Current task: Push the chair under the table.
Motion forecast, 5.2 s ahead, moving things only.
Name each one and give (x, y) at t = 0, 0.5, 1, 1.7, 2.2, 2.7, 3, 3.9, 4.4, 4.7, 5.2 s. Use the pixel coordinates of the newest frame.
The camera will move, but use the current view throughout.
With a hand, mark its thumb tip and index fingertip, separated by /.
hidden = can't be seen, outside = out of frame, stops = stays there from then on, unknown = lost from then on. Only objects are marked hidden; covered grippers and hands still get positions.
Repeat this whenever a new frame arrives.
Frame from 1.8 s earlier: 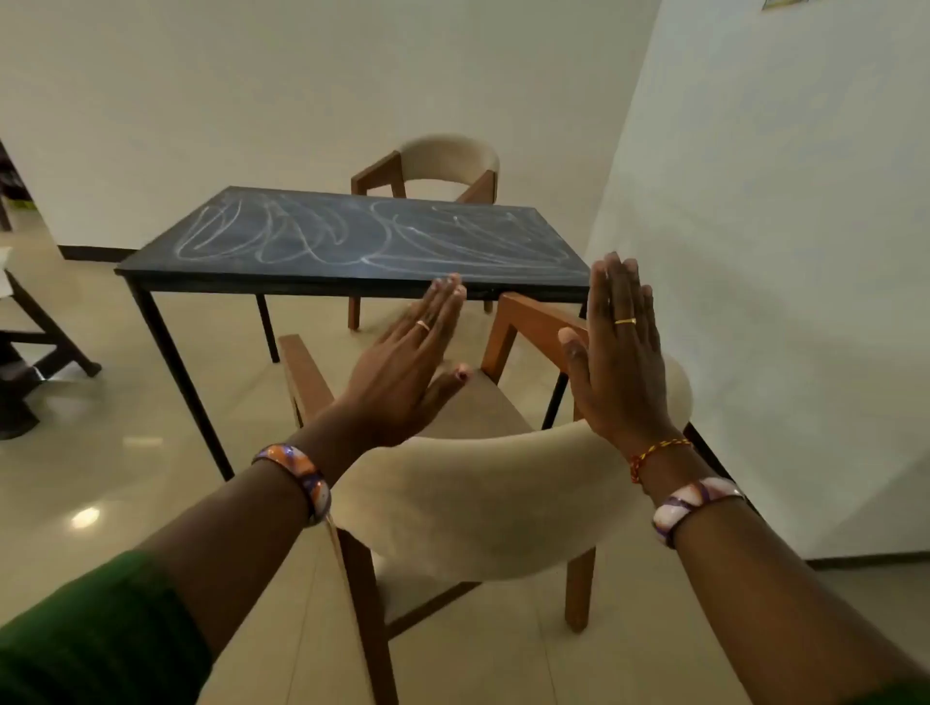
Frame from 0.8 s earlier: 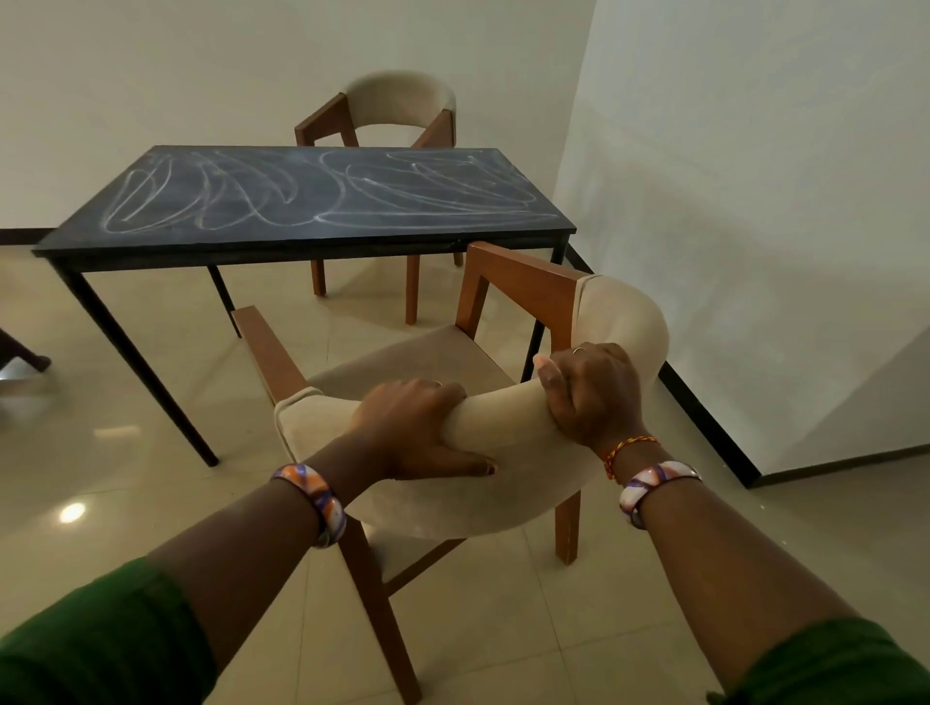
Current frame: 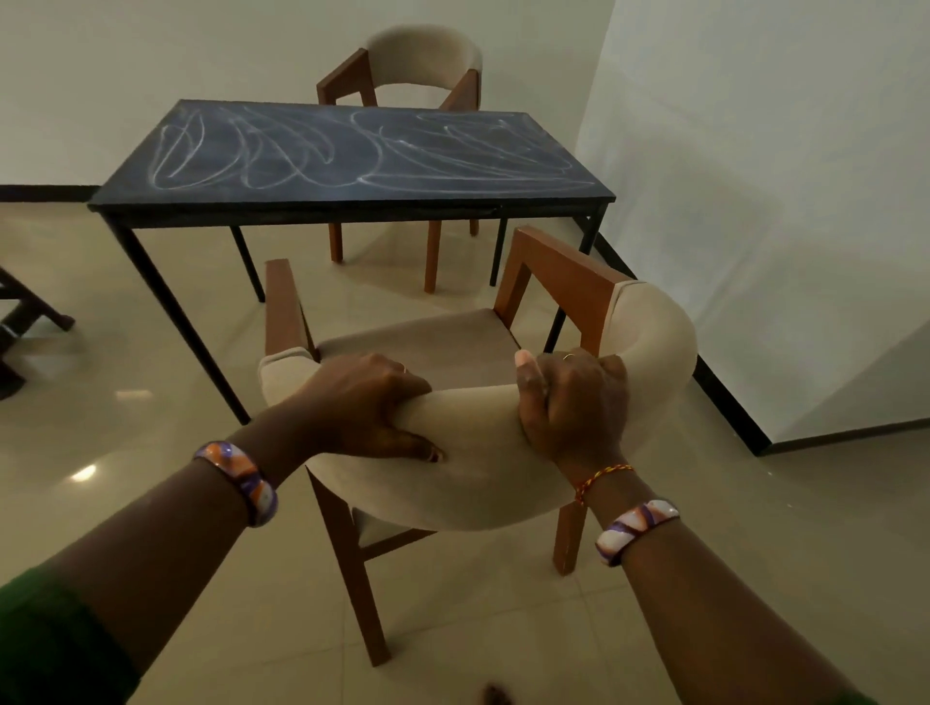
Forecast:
wooden armchair with beige upholstery: (468, 419) (419, 460) (493, 486) (565, 495) (589, 498) (533, 450) (484, 409) (505, 410) (525, 410) (527, 404) (518, 362)
left hand: (451, 453)/(453, 391) (403, 474)/(409, 405) (518, 468)/(485, 399) (568, 444)/(508, 390) (567, 432)/(499, 398) (463, 371)/(410, 389) (387, 346)/(361, 357) (412, 326)/(397, 367) (447, 347)/(414, 360) (418, 338)/(396, 367) (437, 299)/(411, 325)
right hand: (530, 348)/(538, 389) (507, 377)/(508, 397) (594, 456)/(602, 367) (607, 438)/(617, 373) (626, 472)/(624, 389) (539, 443)/(554, 382) (484, 409)/(512, 367) (538, 322)/(538, 358) (566, 337)/(560, 347) (569, 324)/(564, 355) (574, 281)/(564, 307)

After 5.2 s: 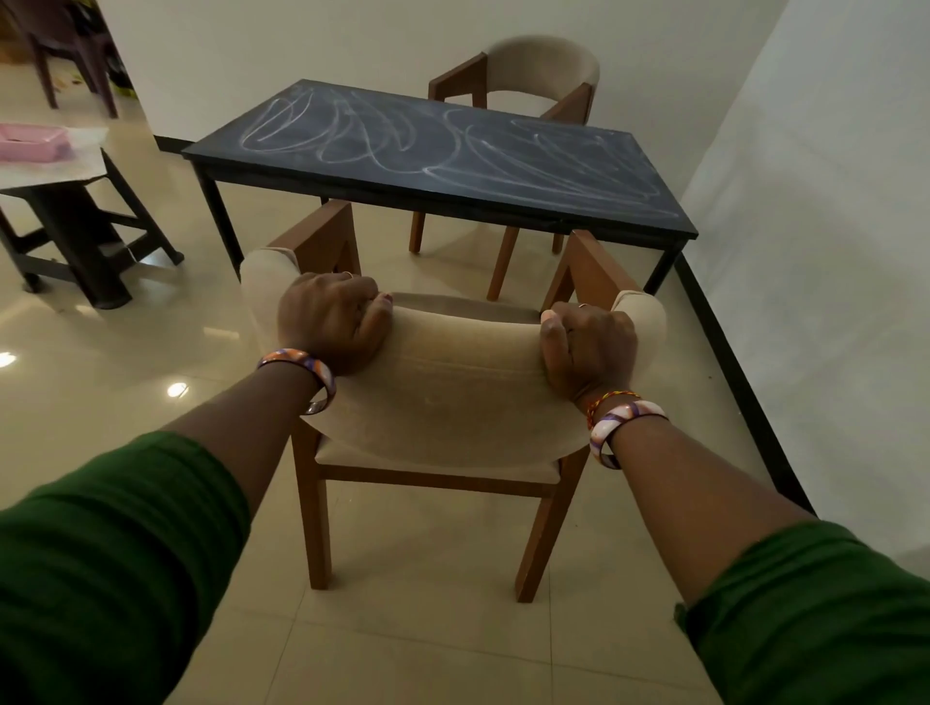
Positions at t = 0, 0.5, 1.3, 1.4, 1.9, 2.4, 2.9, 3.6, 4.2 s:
wooden armchair with beige upholstery: (448, 375) (450, 364) (441, 338) (442, 337) (439, 337) (440, 341) (474, 315) (523, 293) (553, 251)
left hand: (385, 286)/(370, 311) (388, 276)/(373, 302) (364, 246)/(354, 274) (364, 246)/(354, 276) (379, 253)/(366, 270) (541, 282)/(520, 303) (616, 291)/(605, 295) (597, 259)/(596, 266) (571, 237)/(565, 254)
right hand: (555, 302)/(549, 332) (549, 292)/(545, 318) (523, 273)/(519, 296) (525, 274)/(519, 297) (524, 275)/(520, 296) (578, 287)/(578, 285) (626, 279)/(612, 284) (591, 254)/(573, 236) (577, 231)/(565, 242)

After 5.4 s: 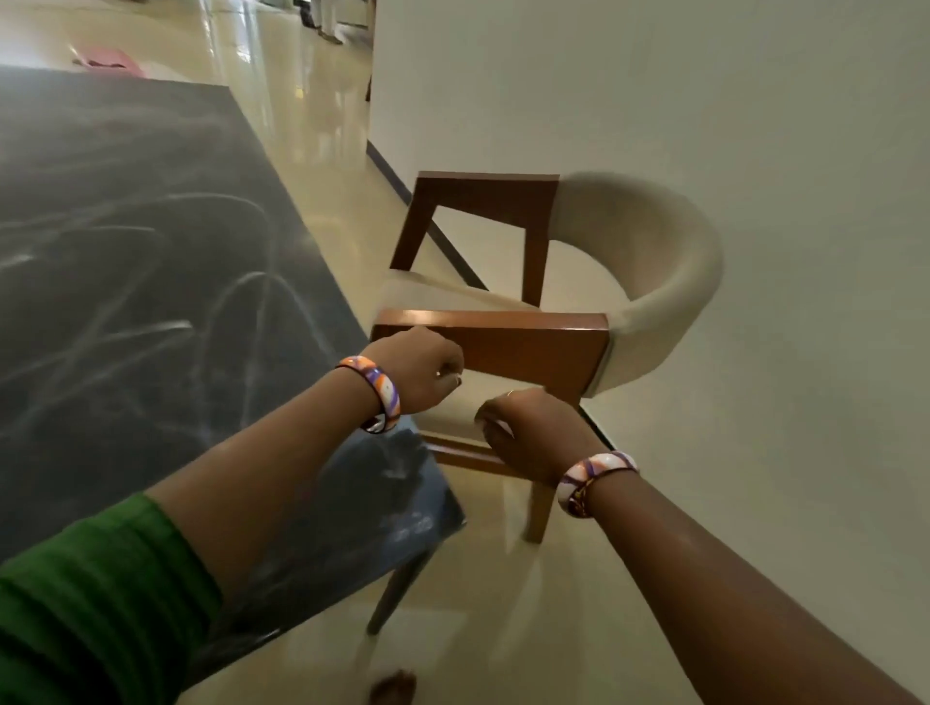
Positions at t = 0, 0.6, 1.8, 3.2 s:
wooden armchair with beige upholstery: (530, 327) (589, 292) (648, 271) (546, 251)
left hand: (466, 369)/(461, 372) (634, 339)/(605, 318) (707, 266)/(669, 249) (430, 309)/(425, 282)
right hand: (479, 414)/(471, 412) (641, 316)/(625, 310) (703, 227)/(683, 223) (474, 299)/(474, 286)

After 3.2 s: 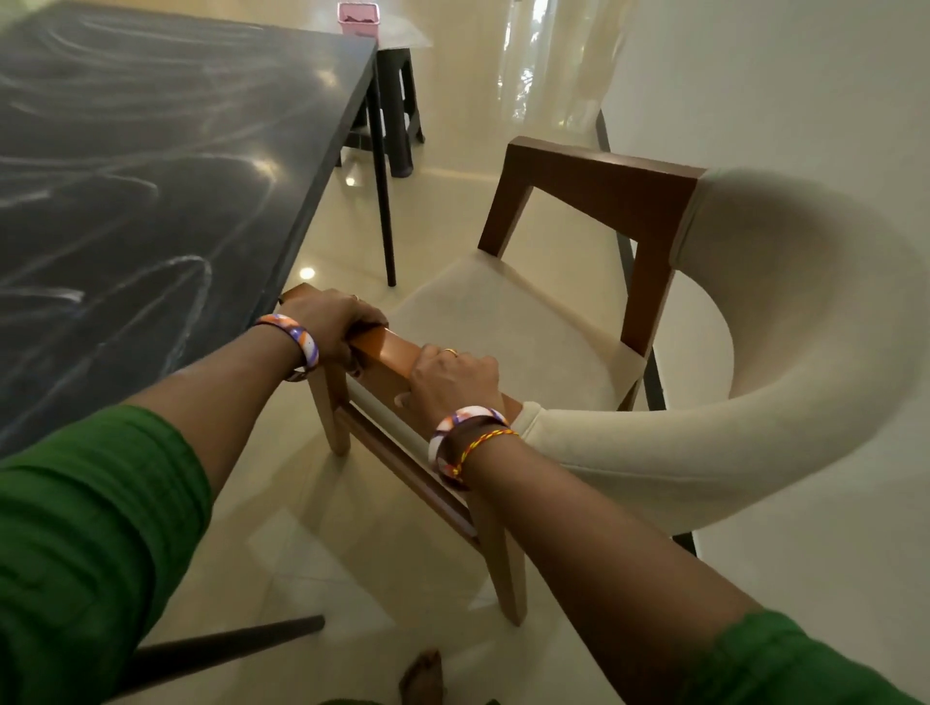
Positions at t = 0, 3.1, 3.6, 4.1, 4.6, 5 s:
wooden armchair with beige upholstery: (559, 342) (615, 276) (636, 263) (646, 242) (640, 198) (621, 171)
left hand: (359, 362)/(384, 321) (619, 177)/(599, 178) (588, 178)/(570, 195) (595, 165)/(583, 186) (581, 165)/(571, 188) (578, 169)/(571, 194)
right hand: (401, 376)/(425, 353) (534, 177)/(505, 151) (531, 194)/(501, 181) (533, 182)/(506, 182) (553, 193)/(537, 206) (565, 191)/(545, 209)

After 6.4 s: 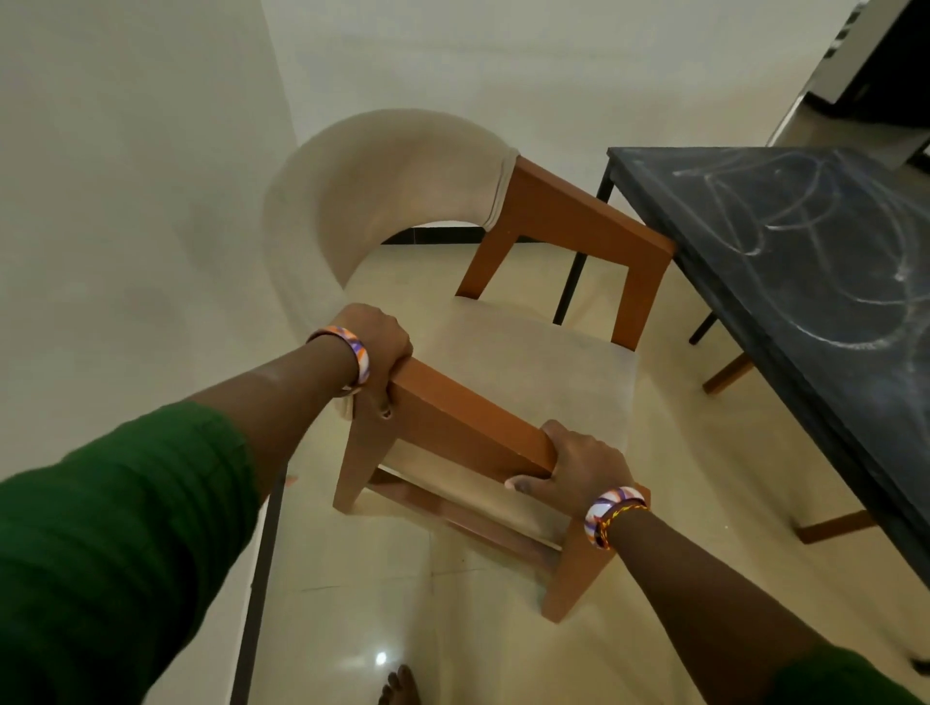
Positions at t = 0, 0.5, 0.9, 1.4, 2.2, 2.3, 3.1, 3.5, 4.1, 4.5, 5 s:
wooden armchair with beige upholstery: (480, 356) (471, 388) (485, 474) (512, 563) (571, 542) (583, 536) (592, 499) (589, 527) (602, 509) (607, 495) (588, 488)
left hand: (395, 407)/(395, 362) (401, 452)/(396, 390) (424, 561)/(410, 480) (494, 700)/(442, 588) (554, 673)/(491, 575) (593, 660)/(526, 572) (709, 611)/(633, 549) (736, 664)/(645, 601) (721, 618)/(637, 568) (785, 611)/(694, 568) (782, 608)/(689, 559)
right hand: (504, 474)/(537, 443) (531, 522)/(555, 485) (584, 623)/(598, 572) outside/(610, 625) (640, 702)/(661, 608) (687, 702)/(684, 593) (671, 628)/(680, 549) (678, 662)/(703, 595) (681, 637)/(710, 574) (741, 627)/(742, 544) (725, 605)/(753, 525)

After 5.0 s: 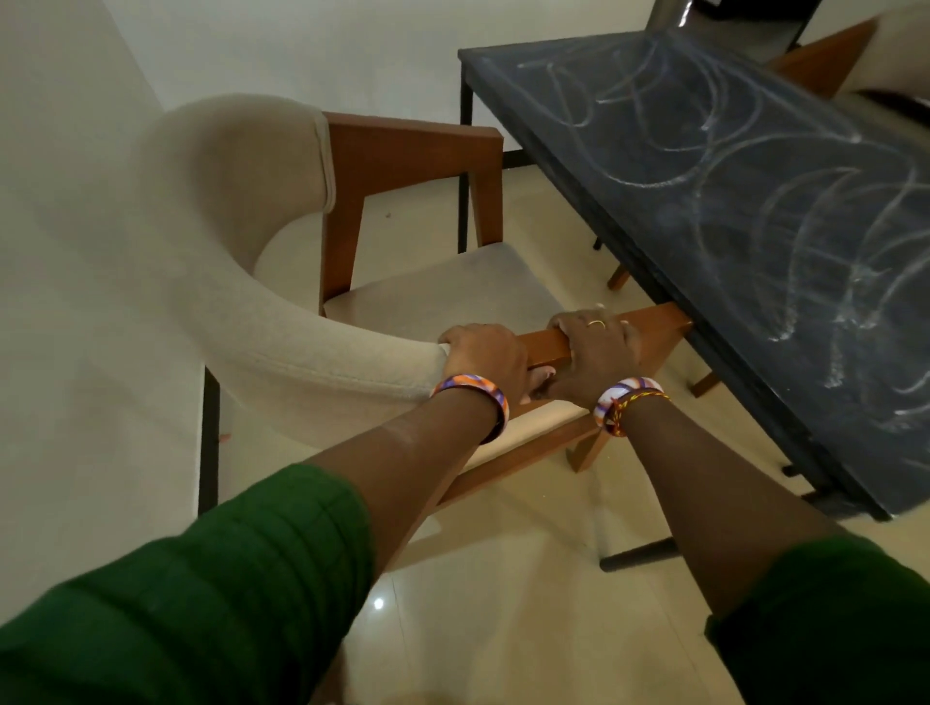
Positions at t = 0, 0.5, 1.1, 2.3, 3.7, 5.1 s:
wooden armchair with beige upholstery: (400, 313) (317, 314) (312, 293) (332, 206) (366, 178) (388, 173)
left hand: (548, 362)/(486, 350) (279, 248)/(257, 270) (217, 154)/(209, 118) (332, 110)/(349, 121) (458, 130)/(463, 158) (487, 139)/(476, 138)
right hand: (526, 384)/(548, 323) (398, 388)/(405, 343) (131, 274)/(196, 191) (268, 97)/(312, 94) (398, 135)/(410, 144) (449, 136)/(453, 151)

